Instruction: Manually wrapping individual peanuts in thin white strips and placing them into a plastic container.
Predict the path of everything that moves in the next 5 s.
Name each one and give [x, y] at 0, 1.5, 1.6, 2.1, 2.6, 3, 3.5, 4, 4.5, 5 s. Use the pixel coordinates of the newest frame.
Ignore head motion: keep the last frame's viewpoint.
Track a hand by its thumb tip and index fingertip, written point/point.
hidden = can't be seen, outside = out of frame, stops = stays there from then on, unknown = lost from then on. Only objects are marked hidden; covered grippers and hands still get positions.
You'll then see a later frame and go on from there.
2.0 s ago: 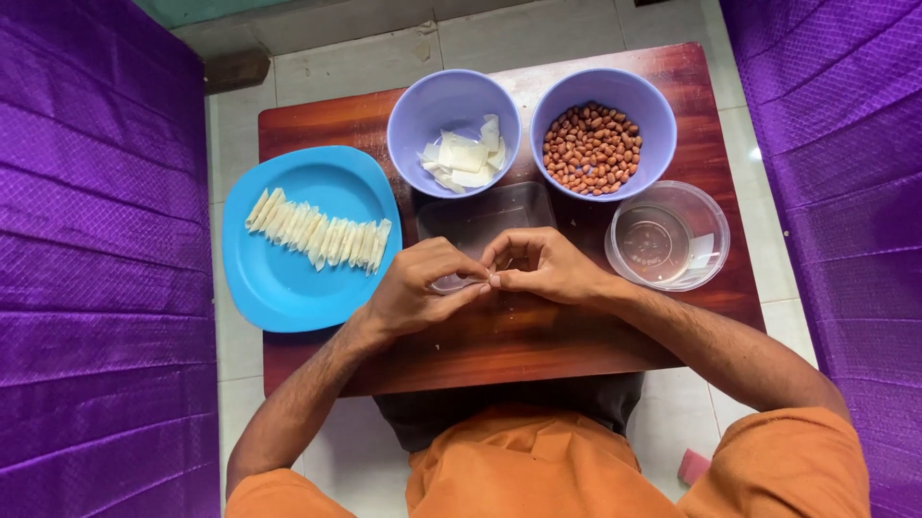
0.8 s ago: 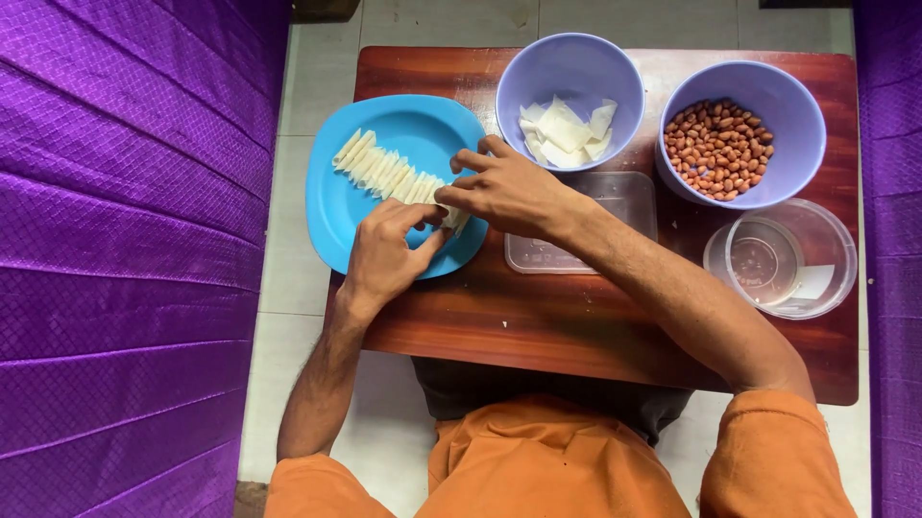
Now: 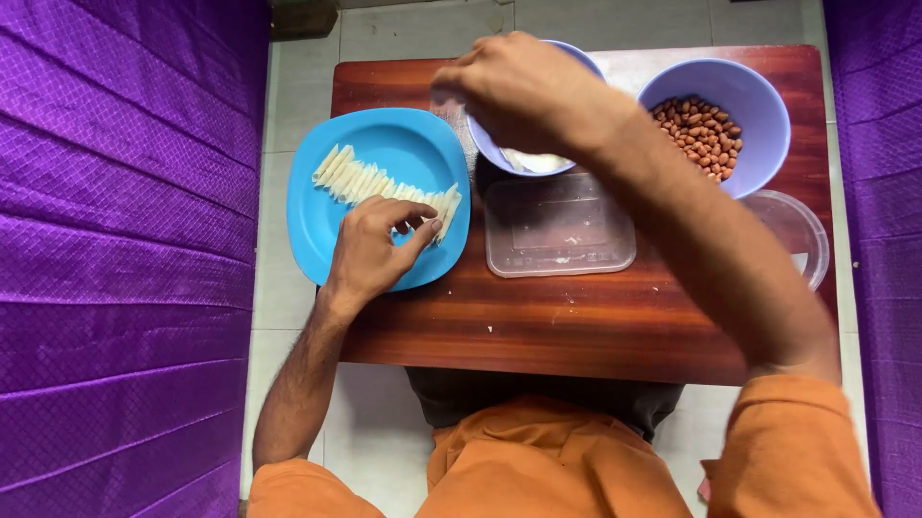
thin white wrapper: hidden [544, 110] [541, 113] [522, 122] [562, 93] [569, 108] [596, 171] [607, 180] [597, 199] [585, 209]
left hand: [434, 225]/[430, 216] [516, 125]/[517, 119] [520, 113]/[514, 116] [506, 117]/[510, 106] [550, 102]/[543, 97] [551, 98]/[553, 122] [586, 163]/[595, 162] [586, 207]/[580, 179] [573, 232]/[570, 184] [577, 235]/[575, 193]
right hand: [469, 93]/[443, 95] [571, 101]/[558, 99] [571, 98]/[556, 98] [554, 127]/[544, 122] [567, 95]/[564, 101] [584, 98]/[576, 115] [611, 159]/[594, 157] [606, 242]/[599, 197] [582, 264]/[577, 205] [605, 227]/[601, 203]

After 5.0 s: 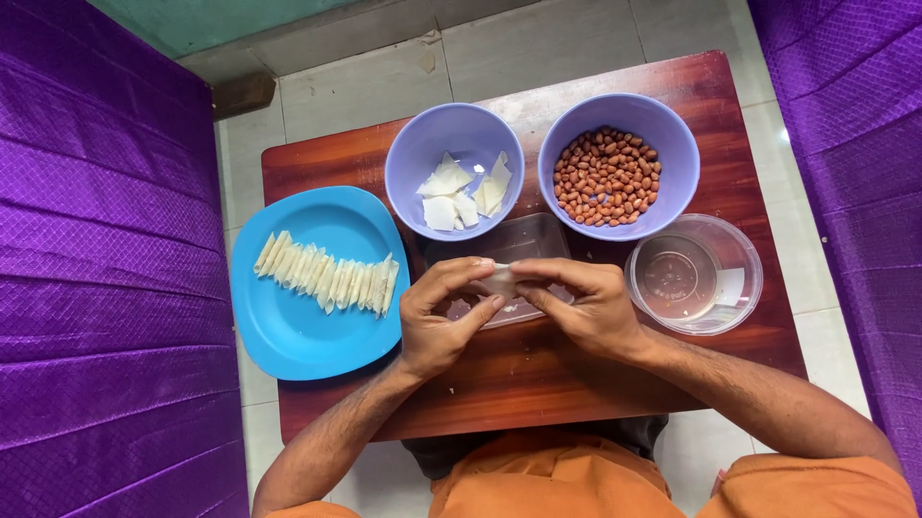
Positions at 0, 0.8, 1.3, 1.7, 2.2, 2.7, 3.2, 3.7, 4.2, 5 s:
left hand: [503, 299]/[490, 263] [498, 292]/[504, 294] [500, 292]/[509, 290] [496, 288]/[513, 284] [544, 282]/[559, 284] [585, 171]/[582, 171] [576, 171]/[579, 171] [595, 150]/[596, 149] [582, 174]/[575, 167] [571, 177]/[572, 171]
right hand: [524, 291]/[514, 271] [525, 282]/[523, 290] [526, 285]/[524, 289] [603, 214]/[595, 204] [608, 206]/[590, 190] [642, 143]/[631, 149] [643, 152]/[636, 160] [634, 154]/[630, 137] [635, 170]/[634, 179] [633, 157]/[625, 152]

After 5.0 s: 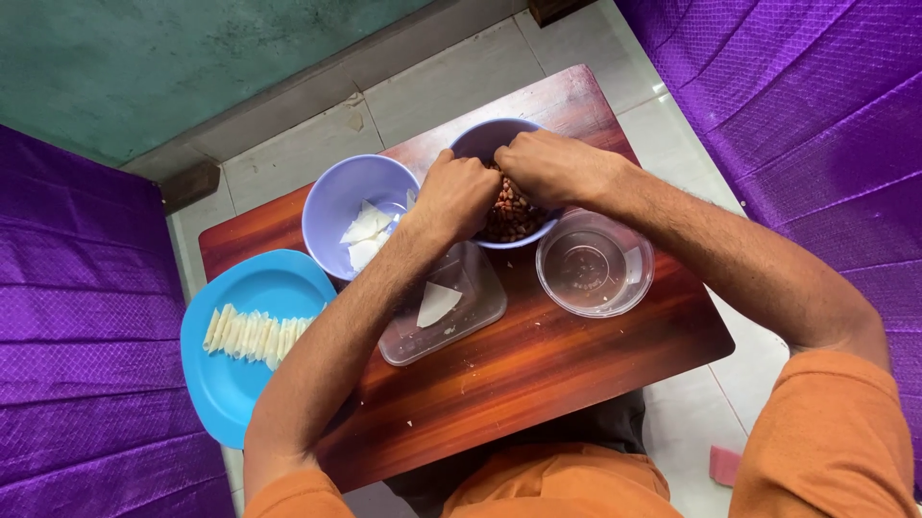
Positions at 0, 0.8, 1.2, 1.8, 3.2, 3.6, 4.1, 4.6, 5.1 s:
left hand: [479, 200]/[479, 195] [430, 273]/[432, 272] [430, 337]/[422, 324] [428, 330]/[423, 332] [428, 326]/[427, 324] [427, 326]/[426, 324] [424, 326]/[425, 327] [426, 325]/[426, 325] [425, 325]/[425, 316]
right hand: [524, 173]/[519, 169] [438, 275]/[414, 237] [428, 328]/[418, 309] [444, 320]/[432, 323] [437, 321]/[439, 323] stops

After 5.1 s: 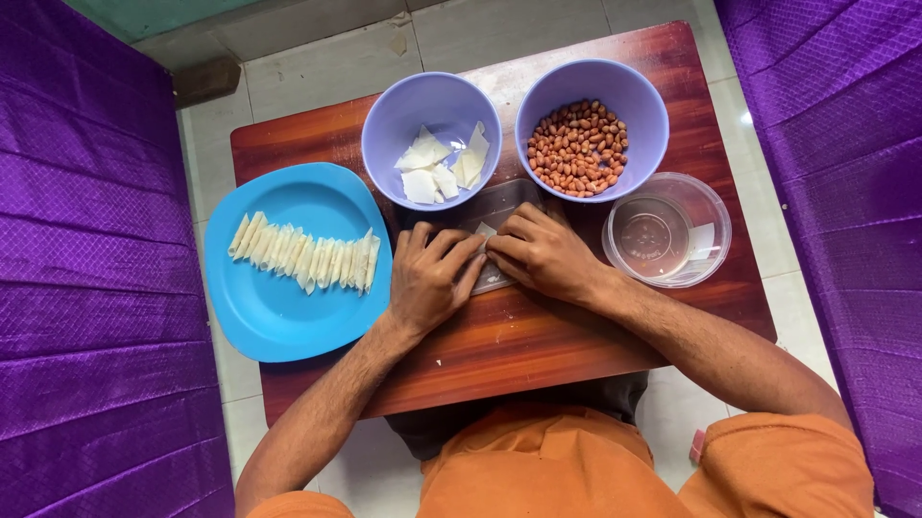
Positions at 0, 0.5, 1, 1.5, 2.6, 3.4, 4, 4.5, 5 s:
thin white wrapper: [486, 235] [484, 234] [484, 232] [484, 233] [486, 233] hidden hidden [478, 244] [515, 245]
left hand: [479, 251]/[481, 241] [480, 248]/[480, 247] [477, 248]/[479, 247] [479, 245]/[478, 244] [480, 241]/[481, 237] [476, 237]/[478, 234] [477, 239]/[478, 235] [487, 256]/[469, 267] [529, 258]/[532, 244]
right hand: [498, 246]/[493, 245] [494, 247]/[494, 243] [493, 244]/[496, 244] [494, 244]/[492, 241] [495, 238]/[493, 236] [495, 235]/[493, 230] [496, 236]/[495, 233] [498, 244]/[495, 240] [547, 243]/[547, 241]

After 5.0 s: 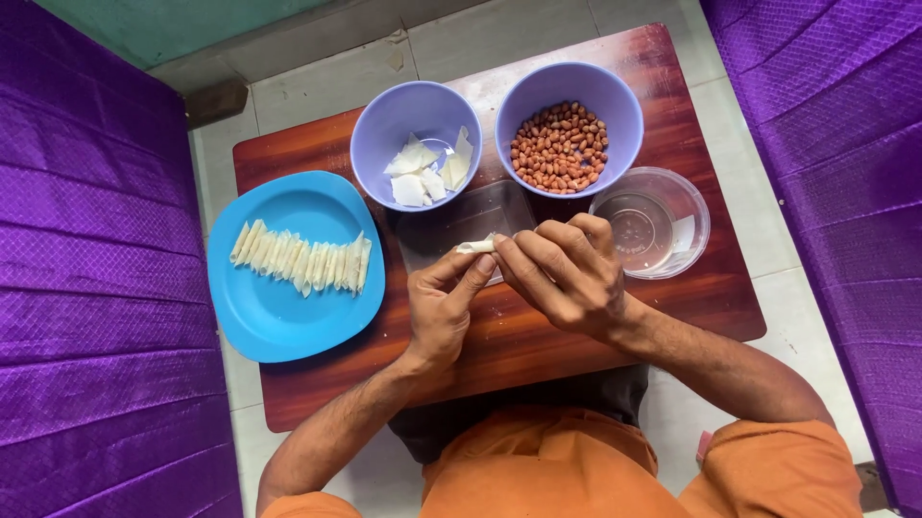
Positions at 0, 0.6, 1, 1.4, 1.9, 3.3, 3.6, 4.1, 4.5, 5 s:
thin white wrapper: [478, 246] [551, 217] [565, 219] [538, 240] [483, 263] [446, 246] [453, 248] [455, 248] [454, 246] [459, 257]
left hand: [496, 259]/[500, 246] [555, 220]/[558, 215] [569, 224]/[570, 224] [543, 242]/[547, 244] [481, 267]/[487, 269] [444, 253]/[452, 255] [454, 254]/[459, 253] [456, 255]/[462, 254] [460, 256]/[465, 256] [474, 266]/[462, 237]
right hand: [505, 242]/[506, 241] [603, 231]/[608, 192] [603, 261]/[631, 189] [576, 246]/[578, 238] [509, 247]/[498, 251] [470, 238]/[462, 232] [459, 260]/[456, 236] [462, 265]/[462, 234] [462, 249]/[460, 236] [468, 249]/[467, 245]

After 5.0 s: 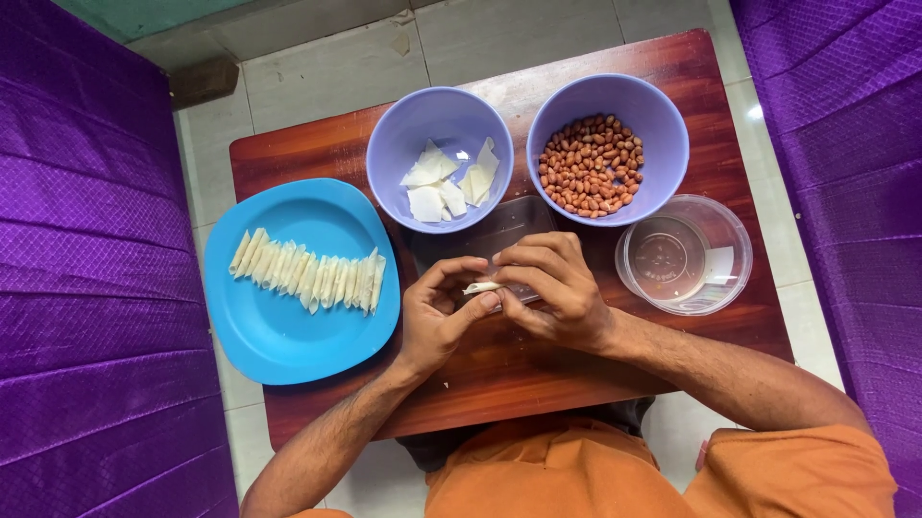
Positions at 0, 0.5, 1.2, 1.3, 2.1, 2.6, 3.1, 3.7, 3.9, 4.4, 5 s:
thin white wrapper: [484, 288] [478, 287] [478, 287] [478, 286] [476, 285] [478, 279] [468, 276] [471, 284] [480, 276] [493, 269] [487, 277]
left hand: [499, 297]/[486, 263] [496, 291]/[483, 266] [491, 294]/[482, 274] [489, 294]/[482, 273] [485, 287]/[485, 272] [483, 284]/[477, 271] [470, 277]/[459, 258] [485, 286]/[468, 260] [491, 291]/[472, 258] [474, 283]/[467, 271] [476, 284]/[463, 258]
right hand: [496, 283]/[496, 278] [496, 280]/[493, 280] [490, 283]/[488, 279] [493, 284]/[491, 280] [493, 280]/[491, 276] [494, 281]/[487, 274] [496, 280]/[495, 258] [490, 286]/[485, 273] [494, 278]/[491, 264] [502, 271]/[498, 252] [500, 275]/[495, 262]

